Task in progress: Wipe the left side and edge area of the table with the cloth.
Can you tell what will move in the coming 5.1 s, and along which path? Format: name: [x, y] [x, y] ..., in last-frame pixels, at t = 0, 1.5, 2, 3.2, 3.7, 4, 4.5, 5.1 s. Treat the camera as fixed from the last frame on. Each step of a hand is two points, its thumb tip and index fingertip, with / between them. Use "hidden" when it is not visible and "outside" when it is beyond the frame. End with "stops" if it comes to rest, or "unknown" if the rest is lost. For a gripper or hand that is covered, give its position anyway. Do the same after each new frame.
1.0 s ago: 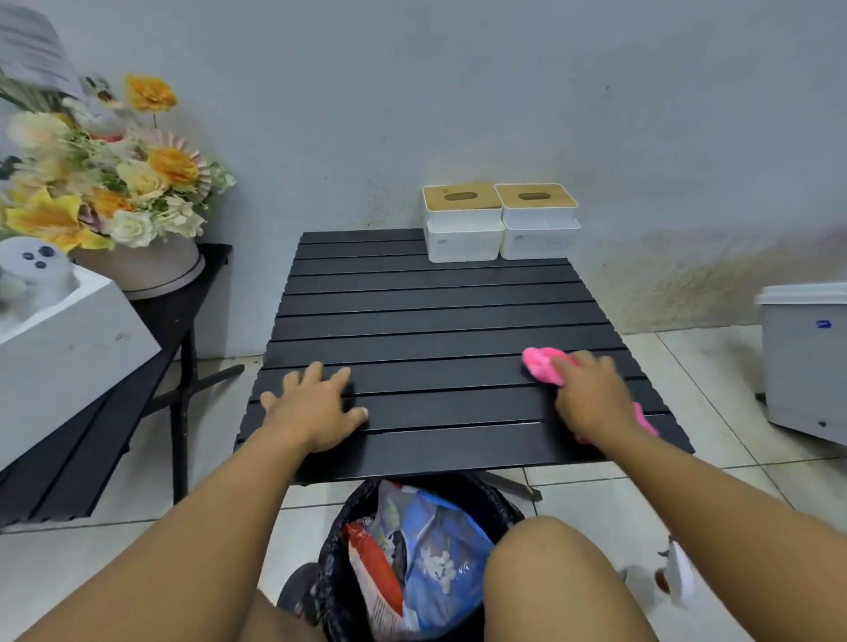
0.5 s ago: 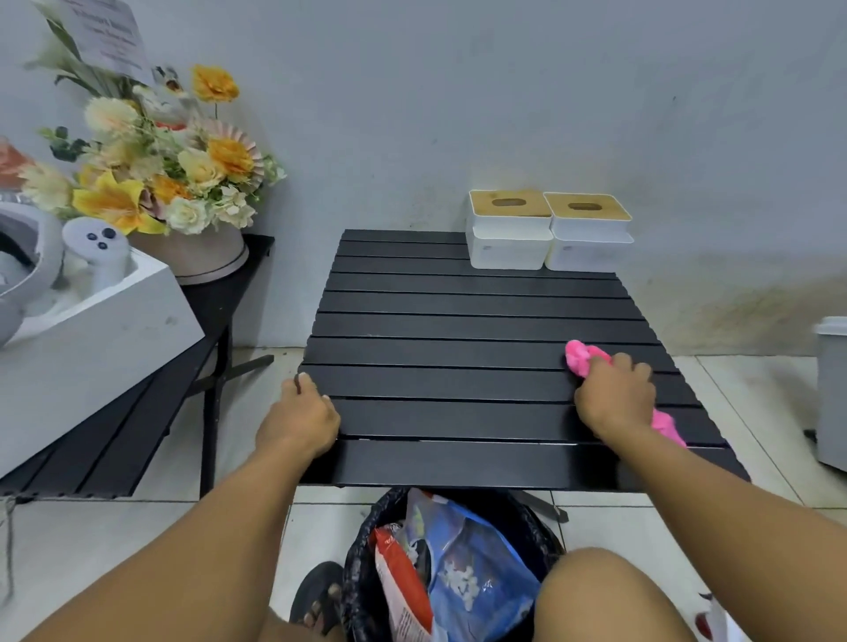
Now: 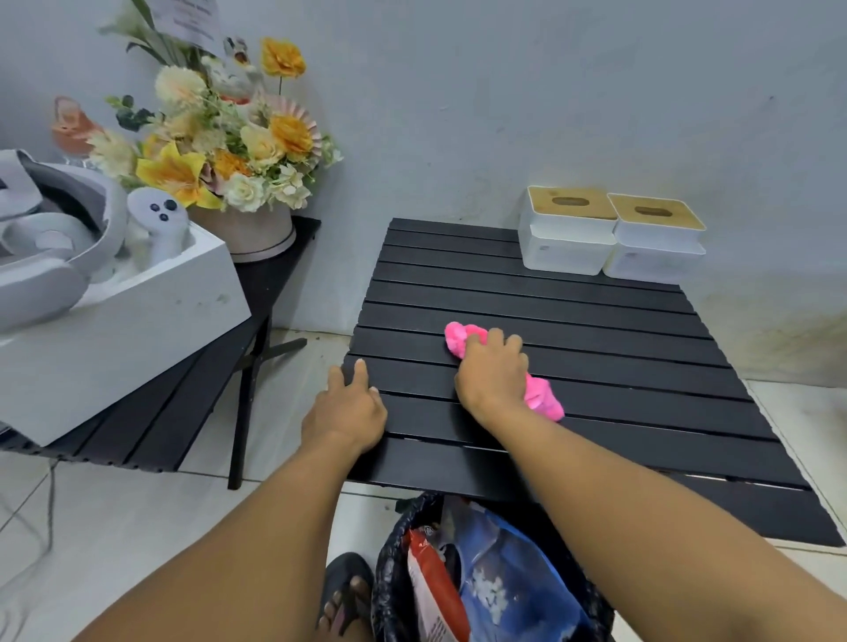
pink cloth: [503, 372] [614, 358] [538, 368] [483, 474] [574, 390] [635, 405] [721, 442] [711, 446]
left hand: [368, 383]/[356, 357] [366, 375]/[354, 363] [369, 372]/[359, 360] [364, 374]/[360, 358] [394, 382]/[378, 350] [475, 388]/[458, 347] [530, 389]/[530, 370] [583, 250]/[581, 228]
right hand: [478, 363]/[477, 340] [614, 362]/[606, 324] [515, 361]/[512, 334] [466, 502]/[431, 463] [598, 387]/[579, 354] [631, 435]/[622, 389] [662, 388]/[655, 375] [667, 266]/[664, 241]

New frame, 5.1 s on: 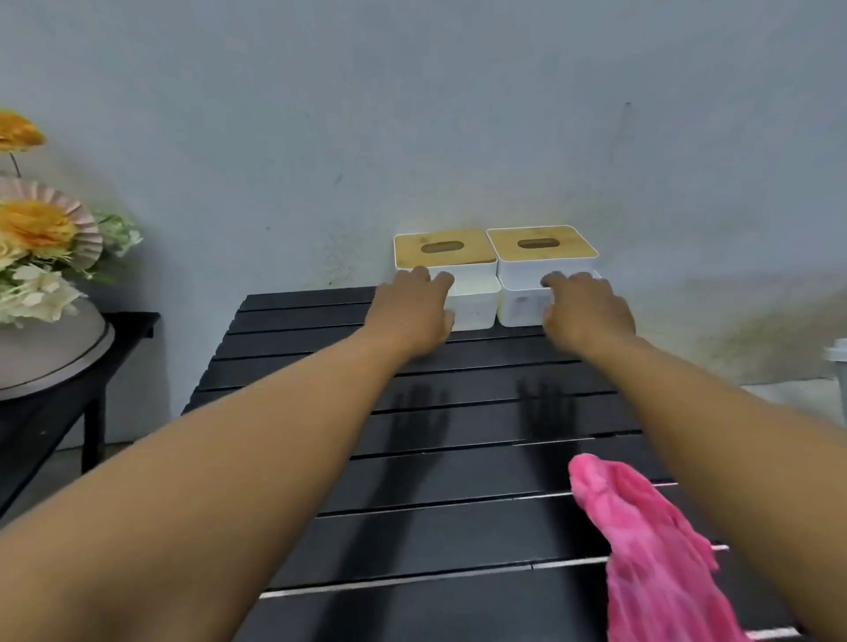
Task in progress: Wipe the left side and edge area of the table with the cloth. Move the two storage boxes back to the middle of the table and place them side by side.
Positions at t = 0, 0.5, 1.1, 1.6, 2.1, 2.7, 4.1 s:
white storage box with wooden lid: [447, 278] [425, 287] [334, 308] [340, 312] stops
white storage box with wooden lid: [543, 274] [536, 283] [462, 301] [464, 303] stops
left hand: [450, 308]/[446, 279] [393, 309]/[390, 315] [314, 341]/[308, 348] [307, 344]/[311, 348] [312, 347]/[317, 351] [307, 348]/[314, 348] [320, 336]/[327, 332]
right hand: [557, 309]/[549, 277] [540, 302]/[525, 300] [472, 323]/[448, 314] [497, 327]/[467, 324] [493, 331]/[465, 329] stops

